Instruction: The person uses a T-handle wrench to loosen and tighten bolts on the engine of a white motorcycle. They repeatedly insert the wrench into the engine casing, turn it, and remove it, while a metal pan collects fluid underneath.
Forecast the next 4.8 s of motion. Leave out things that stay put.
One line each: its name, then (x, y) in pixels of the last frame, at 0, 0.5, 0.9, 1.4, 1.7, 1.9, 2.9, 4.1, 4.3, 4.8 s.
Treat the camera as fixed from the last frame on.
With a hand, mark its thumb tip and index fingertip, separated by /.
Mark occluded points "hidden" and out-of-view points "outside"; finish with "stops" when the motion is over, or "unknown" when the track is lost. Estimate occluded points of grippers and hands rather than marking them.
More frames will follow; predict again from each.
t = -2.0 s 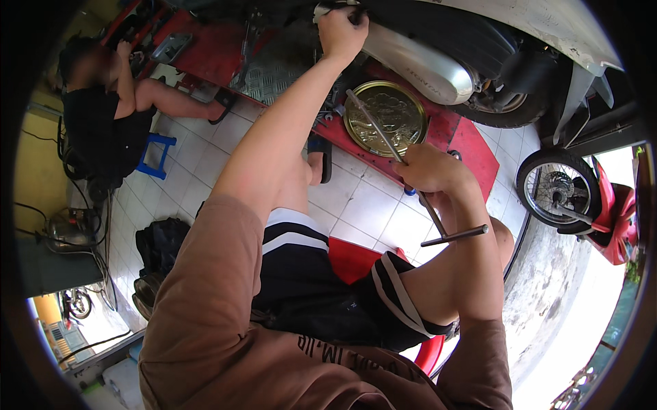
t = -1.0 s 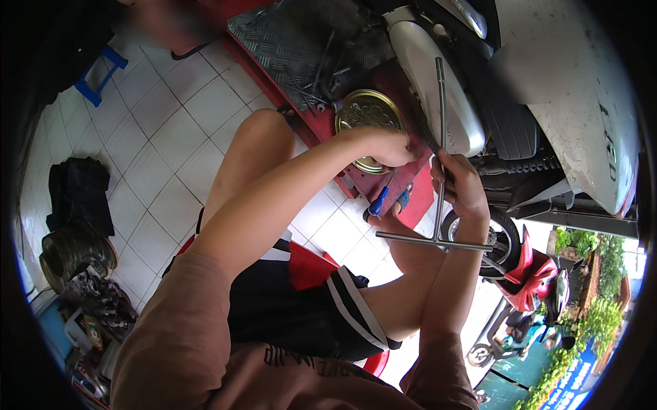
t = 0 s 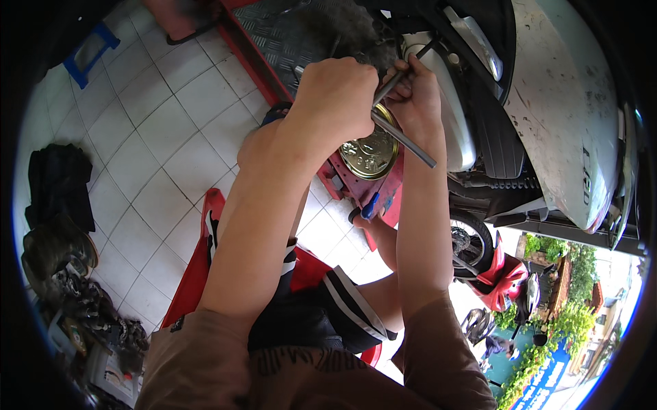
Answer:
metal T-handle wrench: (390, 85) (367, 60) (381, 67) (395, 50) (382, 63) (381, 67) (383, 60) (396, 76) (394, 64) (383, 66)
left hand: (361, 109)/(355, 101) (363, 67)/(355, 88) (367, 88)/(353, 80) (389, 126)/(397, 77) (390, 147)/(386, 94) (366, 132)/(365, 84) (373, 132)/(367, 79) (369, 151)/(372, 88) (375, 124)/(370, 64) (389, 116)/(367, 66)
right hand: (412, 56)/(406, 68) (398, 37)/(387, 46) (402, 55)/(377, 60) (398, 50)/(379, 54) (400, 50)/(381, 55) (406, 51)/(388, 56) (411, 44)/(399, 48) (427, 49)/(414, 55) (426, 44)/(413, 48) (421, 43)/(409, 47)

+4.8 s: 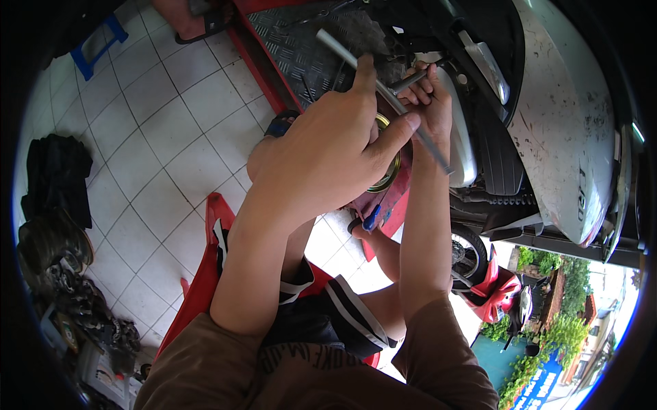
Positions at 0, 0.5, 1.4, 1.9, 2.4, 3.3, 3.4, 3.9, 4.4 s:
metal T-handle wrench: (400, 86) (418, 83) (406, 208) (402, 207) (413, 216) (397, 196) (386, 195) (386, 207) (391, 209)
left hand: (410, 138)/(390, 87) (432, 157)/(412, 121) (398, 94)/(390, 82) (435, 53)/(426, 41) (363, 122)/(364, 119) (351, 170)/(348, 147) (360, 224)/(369, 201) (361, 253)/(366, 245) (368, 253)/(370, 247)
right hand: (434, 64)/(423, 67) (442, 62)/(430, 64) (404, 199)/(401, 218) (402, 216)/(397, 220) (413, 225)/(407, 217) (395, 205)/(385, 198) (383, 201)/(370, 201) (388, 187)/(379, 186) (395, 188)/(384, 189)

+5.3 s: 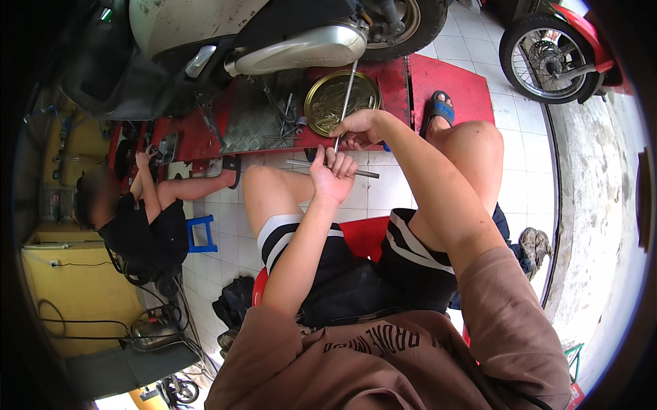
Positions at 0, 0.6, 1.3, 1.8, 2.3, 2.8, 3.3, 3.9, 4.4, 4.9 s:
metal T-handle wrench: (342, 121) (360, 120) (351, 136) (361, 127) (372, 118) (376, 123) (368, 117) (368, 123) (368, 121) (346, 132)
left hand: (323, 143)/(329, 166) (316, 154)/(318, 147) (358, 185)/(358, 173) (362, 183)/(360, 171) (370, 174)/(368, 167) (372, 172)/(369, 165) (380, 166)/(379, 162) (379, 167)/(379, 162) (379, 162)/(379, 158) (344, 151)/(359, 149)
right hand: (333, 137)/(340, 139) (351, 128)/(352, 131) (347, 145)/(350, 150) (364, 139)/(362, 144) (380, 130)/(378, 138) (387, 125)/(382, 131) (373, 129)/(372, 138) (371, 131)/(370, 141) (369, 128)/(369, 136) (345, 136)/(345, 139)

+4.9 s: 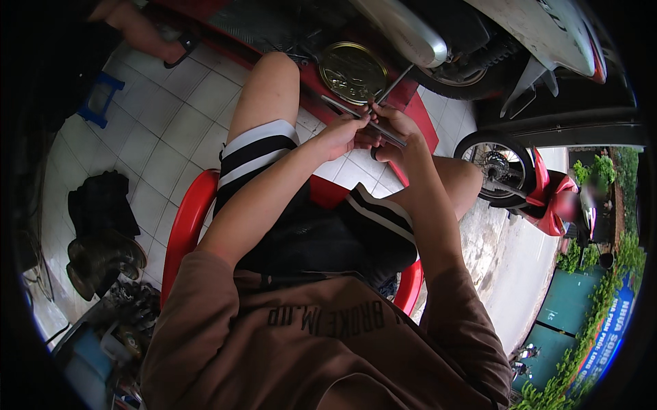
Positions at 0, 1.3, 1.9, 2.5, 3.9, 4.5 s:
left hand: (368, 114)/(378, 122) (351, 140)/(347, 105) (366, 140)/(359, 110) (363, 130)/(361, 108) (360, 141)/(359, 123) (358, 132)/(357, 115)
right hand: (374, 103)/(369, 104) (370, 96)/(368, 98) (374, 96)/(369, 98) (372, 92)/(371, 95) stops

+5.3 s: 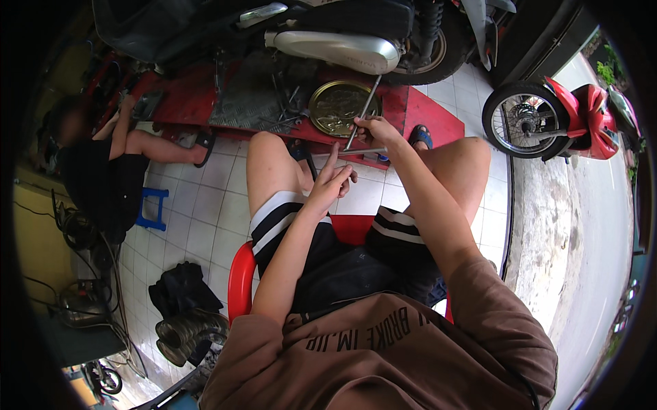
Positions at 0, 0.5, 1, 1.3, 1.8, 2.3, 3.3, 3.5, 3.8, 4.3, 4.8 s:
metal T-handle wrench: (360, 119) (358, 123) (375, 126) (384, 130) (375, 141) (353, 126) (316, 113) (317, 112) (316, 112) (317, 110) (318, 116)
left hand: (354, 170)/(347, 147) (353, 167)/(357, 168) (364, 152)/(372, 157) (371, 151)/(379, 159) (377, 167)/(381, 173) (355, 157)/(359, 168) (307, 140)/(312, 152) (300, 133)/(313, 146) (295, 135)/(310, 147) (308, 151)/(286, 128) (300, 145)/(298, 138)
right hand: (355, 118)/(354, 121) (355, 119)/(354, 122) (376, 104)/(371, 102) (393, 80)/(389, 74) (370, 104)/(367, 103) (345, 86)/(340, 90) (328, 131)/(326, 134) (317, 136)/(312, 142) (307, 141)/(301, 146) (303, 132)/(305, 136) (307, 136)/(308, 139)

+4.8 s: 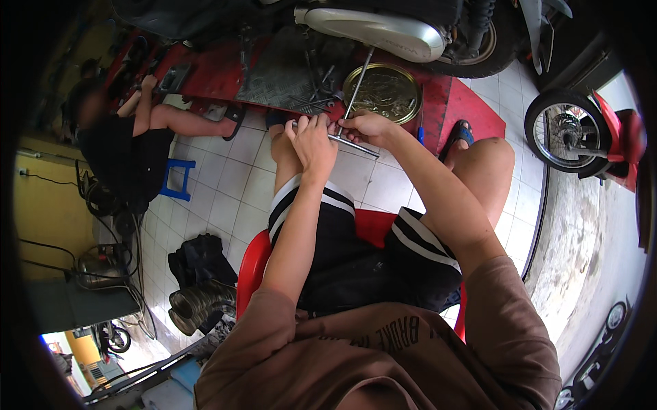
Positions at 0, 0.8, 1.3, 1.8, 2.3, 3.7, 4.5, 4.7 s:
metal T-handle wrench: (351, 101) (351, 93) (358, 95) (355, 105) (354, 115) (349, 100) (354, 100) (353, 94)
left hand: (329, 132)/(327, 125) (350, 129)/(353, 130) (361, 141)/(372, 144) (331, 148)/(333, 132) (344, 153)/(343, 143) (344, 130)/(353, 115) (347, 138)/(341, 121) (364, 148)/(362, 123)
right hand: (338, 122)/(338, 126) (337, 110)/(340, 118) (343, 109)/(345, 114) (345, 122)/(348, 125) (349, 128)/(349, 132) (344, 107)/(350, 112) (350, 95)/(358, 103) (352, 90)/(360, 100)

